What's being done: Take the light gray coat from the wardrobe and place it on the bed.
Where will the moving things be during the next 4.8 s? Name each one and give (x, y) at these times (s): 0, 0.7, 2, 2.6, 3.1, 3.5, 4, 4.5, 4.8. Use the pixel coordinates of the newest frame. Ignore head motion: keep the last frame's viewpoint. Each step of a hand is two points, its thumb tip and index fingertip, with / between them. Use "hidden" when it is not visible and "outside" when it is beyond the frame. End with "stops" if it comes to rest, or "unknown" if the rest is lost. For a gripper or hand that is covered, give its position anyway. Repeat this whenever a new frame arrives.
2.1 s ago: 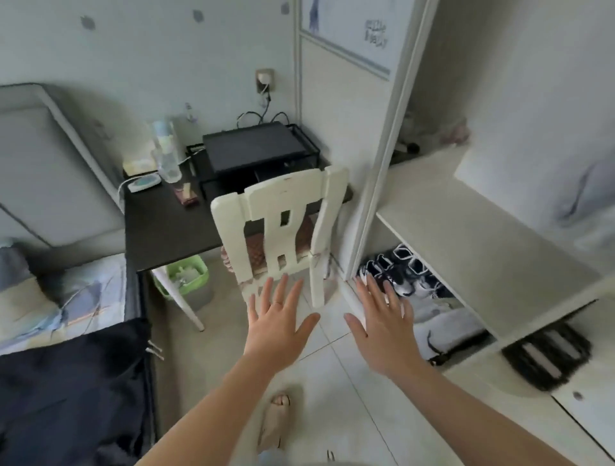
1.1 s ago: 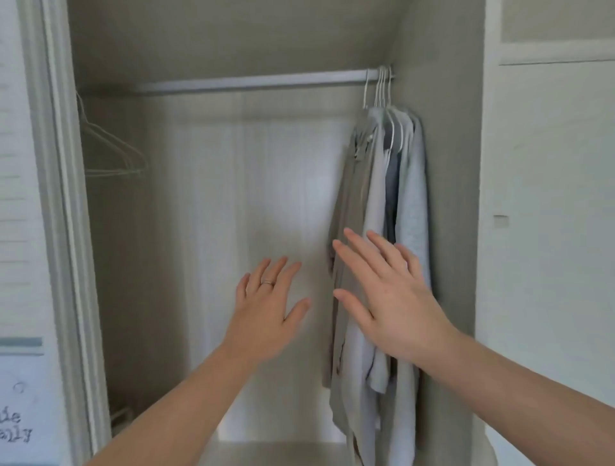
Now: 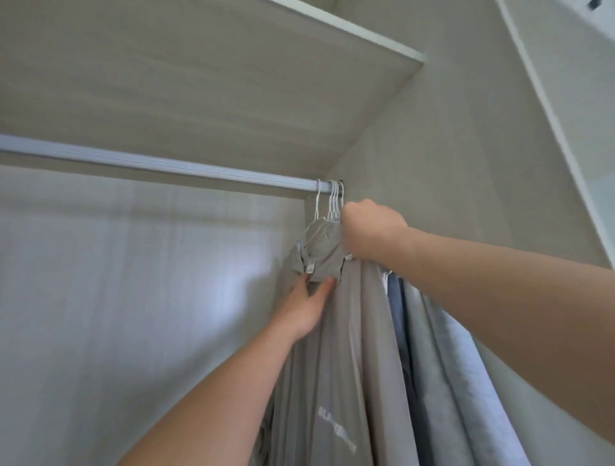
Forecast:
left hand: (338, 273)/(314, 267) (305, 260)/(282, 250) unknown
right hand: (357, 230)/(353, 223) (342, 204)/(342, 205) unknown

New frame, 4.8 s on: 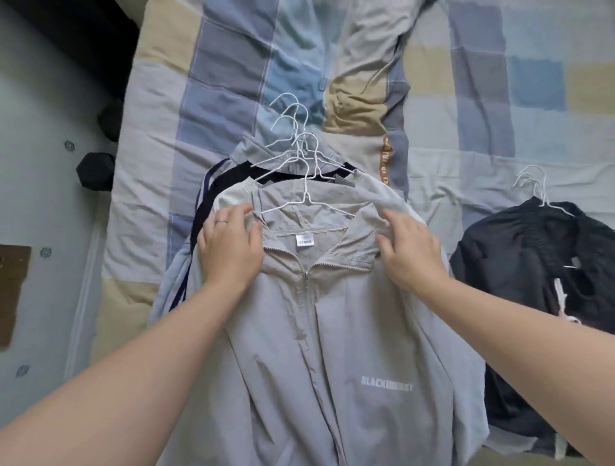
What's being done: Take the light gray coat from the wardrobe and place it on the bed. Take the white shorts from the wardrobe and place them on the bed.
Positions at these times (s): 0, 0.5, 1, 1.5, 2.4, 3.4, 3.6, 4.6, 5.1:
light gray zip coat on a hanger: (322, 351) (362, 375) stops
left hand: (254, 221)/(248, 209) (380, 331)/(346, 241) unknown
right hand: (380, 235)/(384, 212) (475, 356)/(495, 287) unknown

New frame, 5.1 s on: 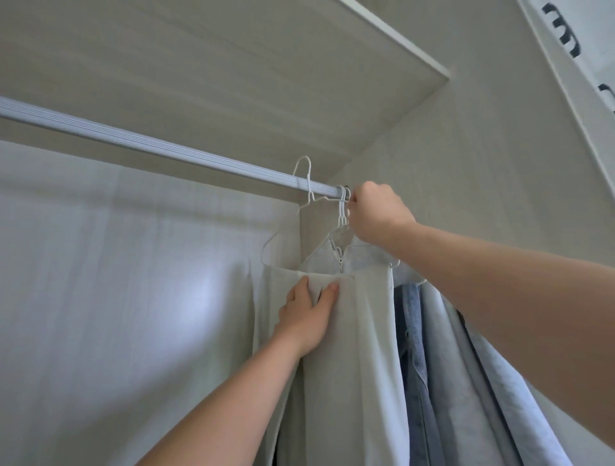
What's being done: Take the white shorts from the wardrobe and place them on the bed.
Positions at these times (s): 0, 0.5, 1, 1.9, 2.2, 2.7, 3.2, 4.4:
white shorts on a hanger: (336, 370) (385, 412) outside hidden hidden hidden hidden hidden
left hand: (332, 281)/(304, 274) (343, 257)/(310, 228) (591, 227)/(579, 231) unknown
right hand: (360, 205)/(360, 209) (423, 215)/(416, 227) outside unknown

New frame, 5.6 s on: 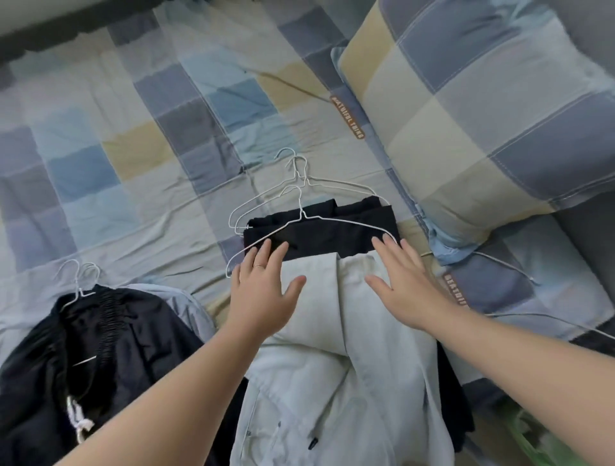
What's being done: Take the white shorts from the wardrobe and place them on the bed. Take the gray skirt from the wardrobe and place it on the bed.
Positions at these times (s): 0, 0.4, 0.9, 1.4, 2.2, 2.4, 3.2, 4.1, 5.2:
left hand: (300, 272)/(283, 239) (331, 422)/(301, 322) unknown
right hand: (368, 271)/(376, 236) (440, 403)/(467, 302) unknown

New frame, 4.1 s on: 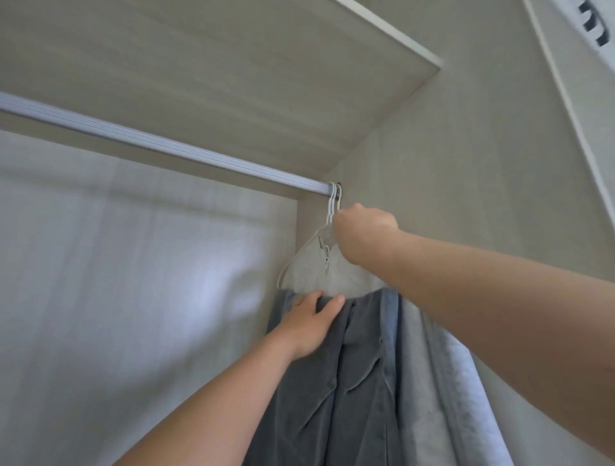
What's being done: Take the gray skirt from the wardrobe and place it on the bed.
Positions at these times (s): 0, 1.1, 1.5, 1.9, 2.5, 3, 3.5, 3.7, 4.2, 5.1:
gray skirt on a hanger: (336, 384) (328, 374) (319, 376) outside hidden hidden hidden hidden hidden hidden
left hand: (342, 294)/(322, 288) (309, 285)/(289, 263) (288, 276)/(272, 250) (309, 268)/(292, 238) unknown
right hand: (355, 231)/(347, 223) (337, 194)/(334, 195) (334, 187)/(336, 192) (410, 232)/(409, 246) unknown

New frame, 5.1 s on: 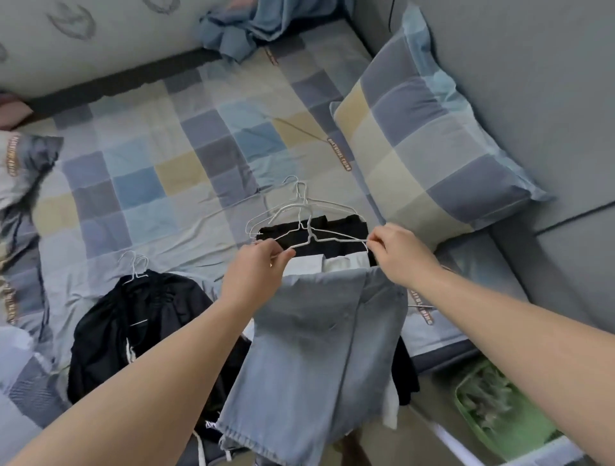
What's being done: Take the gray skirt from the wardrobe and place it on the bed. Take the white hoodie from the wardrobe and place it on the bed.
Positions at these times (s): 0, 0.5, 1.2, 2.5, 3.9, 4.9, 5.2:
gray skirt on a hanger: (322, 356) (323, 314) (304, 334) (304, 334) hidden hidden hidden
left hand: (290, 247)/(281, 258) (307, 232)/(300, 228) (295, 276)/(284, 245) unknown
right hand: (369, 238)/(369, 244) (355, 228)/(355, 227) (336, 279)/(351, 250) unknown

